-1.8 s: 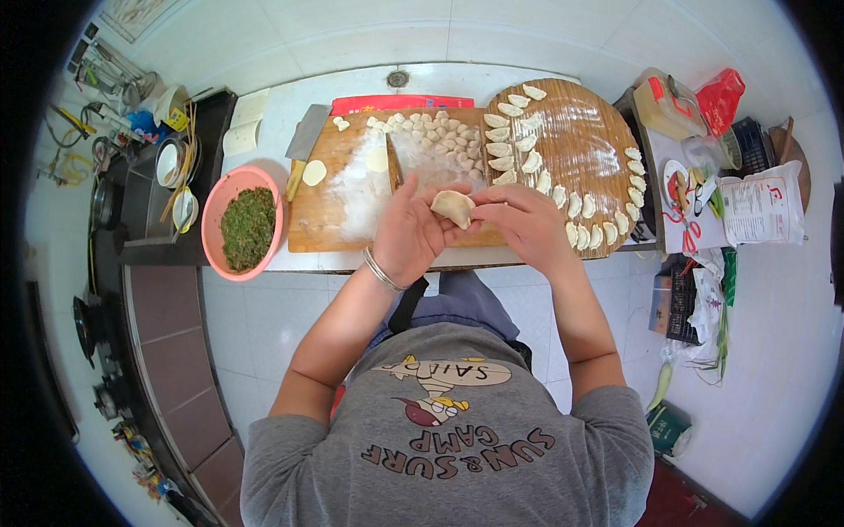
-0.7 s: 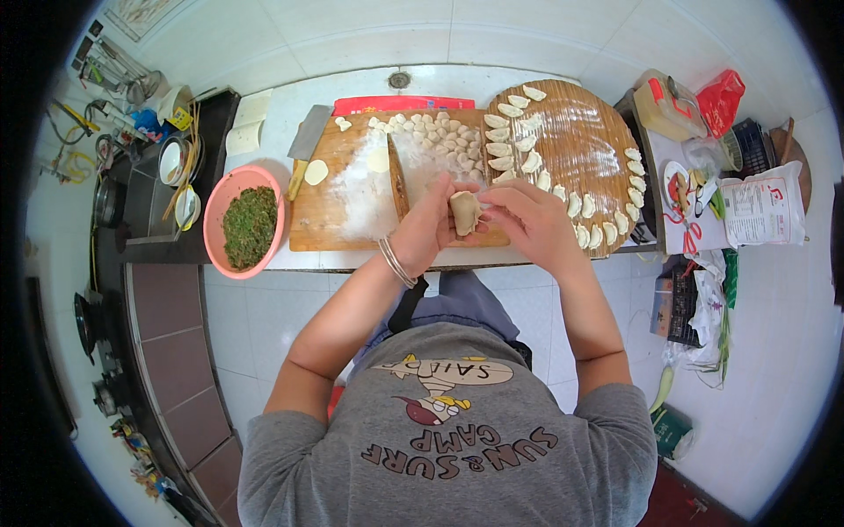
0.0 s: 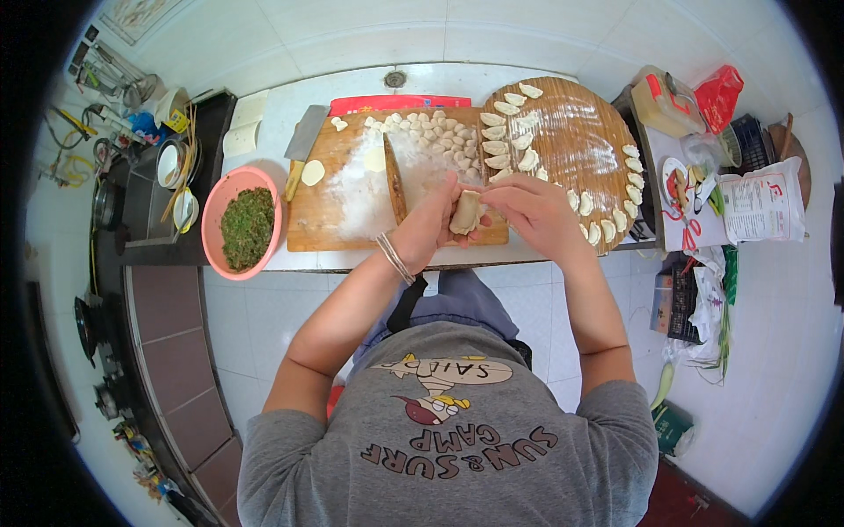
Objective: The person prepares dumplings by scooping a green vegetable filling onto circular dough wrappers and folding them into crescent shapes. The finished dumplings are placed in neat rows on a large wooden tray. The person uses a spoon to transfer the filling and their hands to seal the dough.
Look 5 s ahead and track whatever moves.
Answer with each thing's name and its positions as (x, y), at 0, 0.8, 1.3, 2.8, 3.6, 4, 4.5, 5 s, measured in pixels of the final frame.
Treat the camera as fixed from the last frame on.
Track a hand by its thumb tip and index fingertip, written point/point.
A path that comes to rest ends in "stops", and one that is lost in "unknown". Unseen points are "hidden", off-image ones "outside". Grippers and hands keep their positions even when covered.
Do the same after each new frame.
crescent dumpling: (466, 212) (479, 225) (485, 227) (599, 200) stops
round dough wrapper: (313, 173) (313, 173) (313, 173) (313, 173) (313, 173) (313, 173) (321, 183) (283, 195)
left hand: (447, 170)/(489, 196) (478, 185)/(499, 211) (479, 178)/(511, 218) (543, 194)/(542, 209) (327, 183)/(322, 176) (318, 170)/(320, 161) (328, 179)/(327, 175) (299, 202)/(302, 196)
right hand: (496, 207)/(492, 198) (496, 219)/(493, 208) (512, 220)/(505, 217) (596, 201)/(599, 191) (460, 193)/(461, 184) (408, 223)/(411, 216) (378, 239)/(382, 233) (339, 233)/(343, 227)

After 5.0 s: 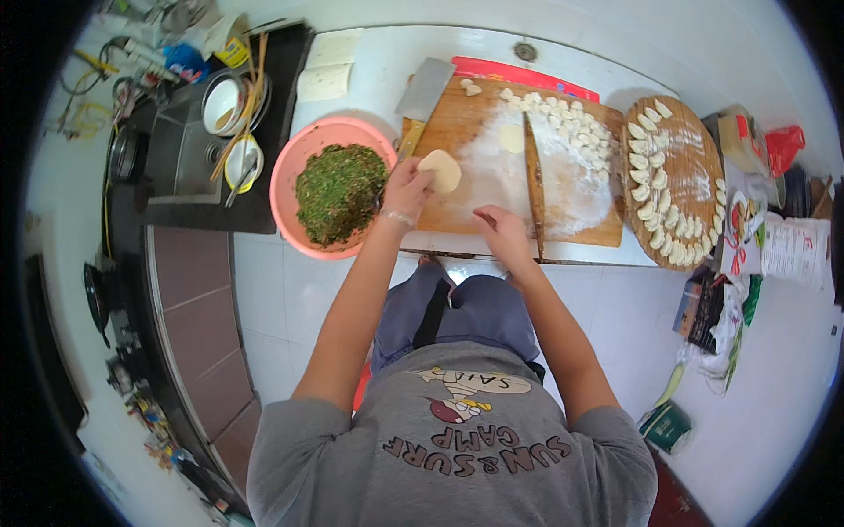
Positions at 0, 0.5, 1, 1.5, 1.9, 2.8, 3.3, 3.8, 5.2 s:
round dough wrapper: (439, 171) (319, 273) (317, 273) (311, 267) (319, 243) (323, 236) (322, 234) (318, 227) (301, 248)
metal spoon: hidden (386, 177) (372, 211) (385, 207) (378, 191) (374, 224) (371, 235) (377, 212) (374, 216)
left hand: (429, 174)/(430, 167) (320, 277)/(330, 258) (318, 270)/(329, 254) (307, 262)/(322, 246) (312, 234)/(334, 218) (308, 226)/(343, 211) (306, 220)/(339, 210) (306, 215)/(340, 201) (290, 242)/(316, 228)
right hand: (476, 219)/(477, 211) (385, 176)/(386, 174) (385, 214)/(380, 210) (392, 193)/(391, 199) (402, 168)/(394, 179) (399, 230)/(386, 223) (414, 247)/(392, 238) (410, 199)/(400, 201) (386, 206)/(384, 208)

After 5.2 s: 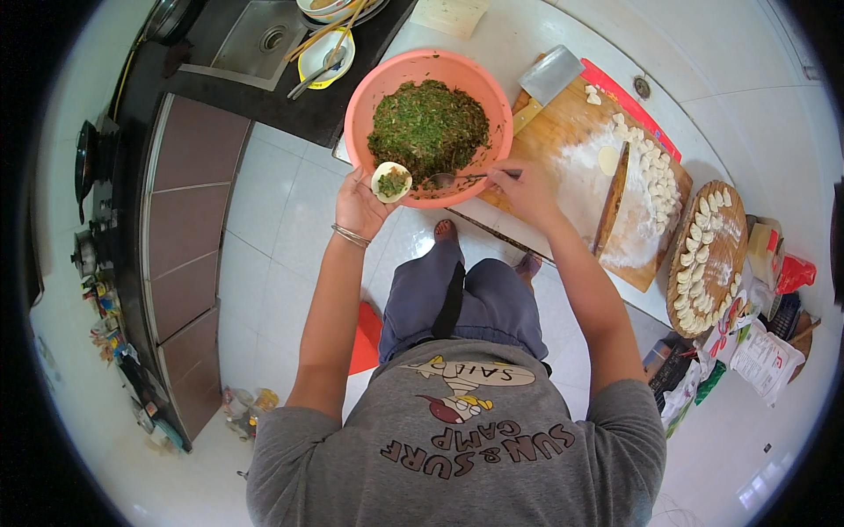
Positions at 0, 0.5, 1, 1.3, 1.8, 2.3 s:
round dough wrapper: (390, 182) (416, 177) stops
metal spoon: (471, 177) (481, 167) (444, 199) (486, 171) (476, 168) (483, 175)
left hand: (359, 165)/(392, 161) (383, 157)/(417, 155) (382, 152)/(422, 150) (383, 149)/(421, 142) (384, 150)/(420, 147) (382, 153)/(419, 150)
right hand: (490, 174)/(483, 174) (514, 165)/(503, 169) (473, 238)/(460, 223) (517, 192)/(503, 184) (511, 173)/(497, 169) (494, 179)/(486, 170)

